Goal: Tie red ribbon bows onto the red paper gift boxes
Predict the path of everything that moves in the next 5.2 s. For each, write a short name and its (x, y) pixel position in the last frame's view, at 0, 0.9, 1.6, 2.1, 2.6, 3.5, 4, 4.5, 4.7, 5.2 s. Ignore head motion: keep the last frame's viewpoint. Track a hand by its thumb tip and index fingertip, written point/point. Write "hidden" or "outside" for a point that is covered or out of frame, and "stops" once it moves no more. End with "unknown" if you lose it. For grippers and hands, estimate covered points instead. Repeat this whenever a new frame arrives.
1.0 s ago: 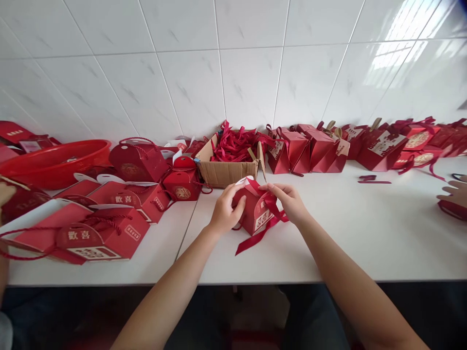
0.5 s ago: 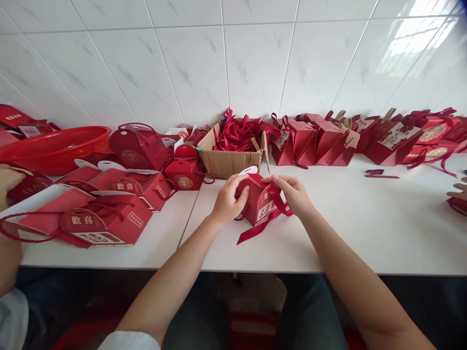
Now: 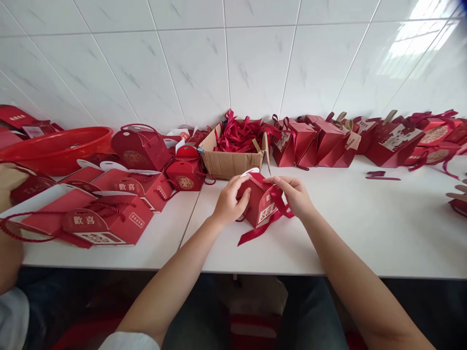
small red paper gift box with cord handle: (258, 201) (261, 206) (260, 207) (259, 207) (255, 204) (251, 204) stops
red satin ribbon: (276, 194) (280, 198) (277, 193) (275, 192) (263, 183) (258, 182) (260, 184) (259, 183) (258, 182) (254, 184)
left hand: (249, 189)/(253, 178) (256, 199)/(253, 174) (199, 171)/(209, 163) (208, 172)/(200, 161) (234, 179)/(231, 182) (224, 172)/(223, 182) unknown
right hand: (273, 177)/(264, 183) (274, 179)/(260, 184) (288, 168)/(288, 184) (290, 178)/(292, 195) (273, 189)/(272, 194) (284, 181)/(295, 193) (294, 177)/(300, 189) (299, 178)/(302, 189) (301, 181)/(301, 191) (312, 182)/(304, 186)

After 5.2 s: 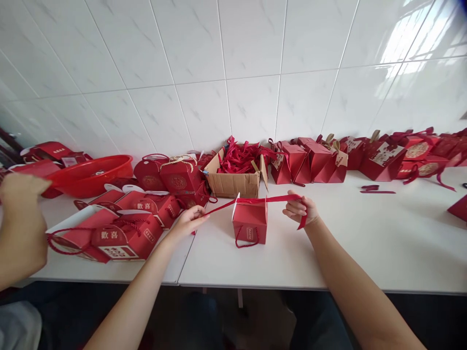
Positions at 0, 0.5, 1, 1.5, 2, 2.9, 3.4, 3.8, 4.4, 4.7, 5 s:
red satin ribbon: (252, 200) (249, 201) (247, 201) (249, 197) (244, 197) (234, 185) (236, 184) (236, 182) stops
left hand: (211, 217)/(206, 217) (183, 223)/(180, 220) (168, 211)/(164, 207) (209, 139)/(204, 136) (205, 136)/(203, 134) (207, 134)/(196, 138) (222, 144)/(222, 142) (218, 140)/(216, 131) (221, 141)/(220, 136) (225, 143)/(222, 132) (227, 144)/(228, 134)
right hand: (302, 197)/(298, 202) (302, 193)/(293, 188) (315, 188)/(300, 181) (297, 197)/(298, 180) (307, 189)/(298, 180) (264, 143)/(270, 157) (264, 142)/(265, 154) (271, 139)/(271, 149) (274, 137)/(273, 146) stops

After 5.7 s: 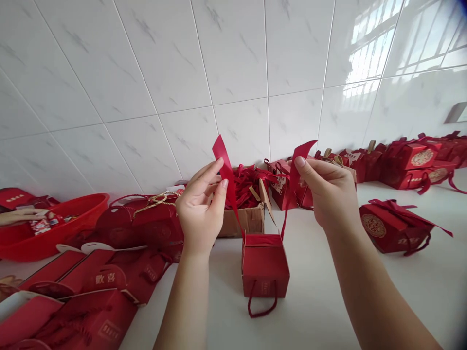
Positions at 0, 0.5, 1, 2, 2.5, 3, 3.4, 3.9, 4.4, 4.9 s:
small red paper gift box with cord handle: (265, 265) (269, 256) (267, 260) (265, 267) stops
left hand: (228, 183)/(221, 161) (224, 180)/(214, 161) (227, 182)/(221, 162) (233, 185)/(226, 160) (234, 187)/(229, 162) (237, 187)/(229, 160) (237, 186)/(230, 160) (239, 187)/(230, 160) (236, 187)/(227, 159) (238, 187)/(227, 160)
right hand: (298, 159)/(291, 170) (307, 155)/(301, 165) (302, 158)/(299, 165) (301, 157)/(296, 170) (302, 156)/(295, 176) (300, 157)/(294, 170) (300, 159)/(307, 175) (304, 157)/(314, 178) (309, 154)/(309, 171) (291, 164)/(295, 171)

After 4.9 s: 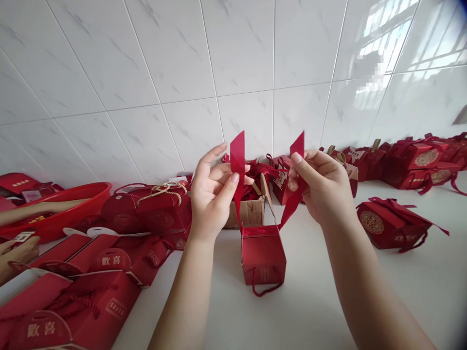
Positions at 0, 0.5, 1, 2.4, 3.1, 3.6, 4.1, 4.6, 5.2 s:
red satin ribbon: (260, 231) (265, 179) (263, 177) (256, 193) (258, 194) (254, 180) (255, 183) (255, 185) (257, 203)
left hand: (241, 177)/(231, 150) (264, 184)/(249, 158) (263, 181)/(256, 170) (247, 186)/(251, 198) (257, 191)/(256, 183) (241, 182)/(245, 182) (232, 180)/(235, 176) (233, 175)/(233, 174) (235, 181)/(233, 177)
right hand: (295, 156)/(297, 163) (280, 166)/(275, 193) (268, 175)/(282, 197) (270, 192)/(269, 202) (267, 194)/(269, 206) (274, 180)/(266, 183) (283, 180)/(277, 186) (283, 168)/(283, 178) (278, 174)/(283, 187)

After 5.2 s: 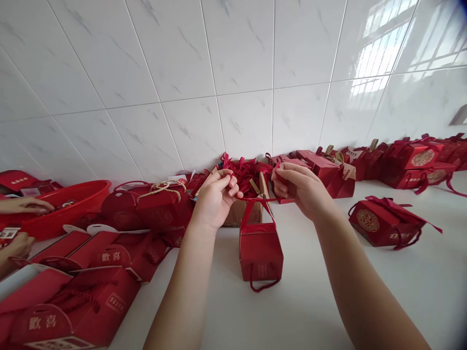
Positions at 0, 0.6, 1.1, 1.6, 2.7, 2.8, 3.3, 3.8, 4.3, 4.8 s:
red satin ribbon: (255, 200) (257, 220) (258, 223) (259, 227) stops
left hand: (234, 178)/(232, 174) (239, 204)/(246, 202) (255, 217)/(245, 218) (249, 225)/(239, 231) (243, 231)/(235, 234) (245, 231)/(236, 234) (250, 233)/(231, 229) (254, 237)/(236, 230) (250, 239)/(238, 230) (250, 243)/(235, 229)
right hand: (276, 171)/(281, 184) (273, 200)/(279, 211) (268, 221)/(288, 228) (273, 225)/(295, 228) (277, 231)/(298, 229) (278, 231)/(298, 229) (277, 232)/(296, 229) (276, 232)/(295, 228) (274, 236)/(292, 230) (279, 234)/(295, 229)

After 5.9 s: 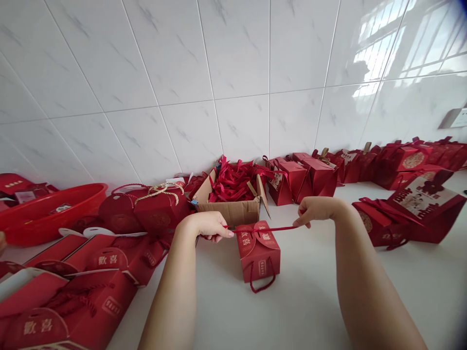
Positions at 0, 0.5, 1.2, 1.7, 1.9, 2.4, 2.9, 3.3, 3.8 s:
small red paper gift box with cord handle: (258, 252) (259, 252) (260, 262) (259, 263) (259, 263) (259, 263) (265, 269) (261, 267) (259, 268)
red satin ribbon: (255, 230) (257, 231) (257, 239) (256, 238) (256, 239) (255, 240) (262, 242) (260, 243) (258, 240)
left hand: (240, 239)/(219, 241) (239, 230)/(222, 238) (242, 193)/(231, 193) (234, 179)/(226, 171) (228, 174)/(227, 175) (245, 188)/(241, 198) (274, 271)/(256, 243) (260, 252)/(254, 242) (254, 242)/(250, 241)
right hand: (294, 226)/(309, 227) (293, 211)/(308, 216) (290, 174)/(281, 183) (298, 171)/(276, 169) (287, 176)/(273, 169) (276, 182)/(268, 169) (267, 247)/(253, 224) (268, 252)/(263, 235) (268, 249)/(265, 245)

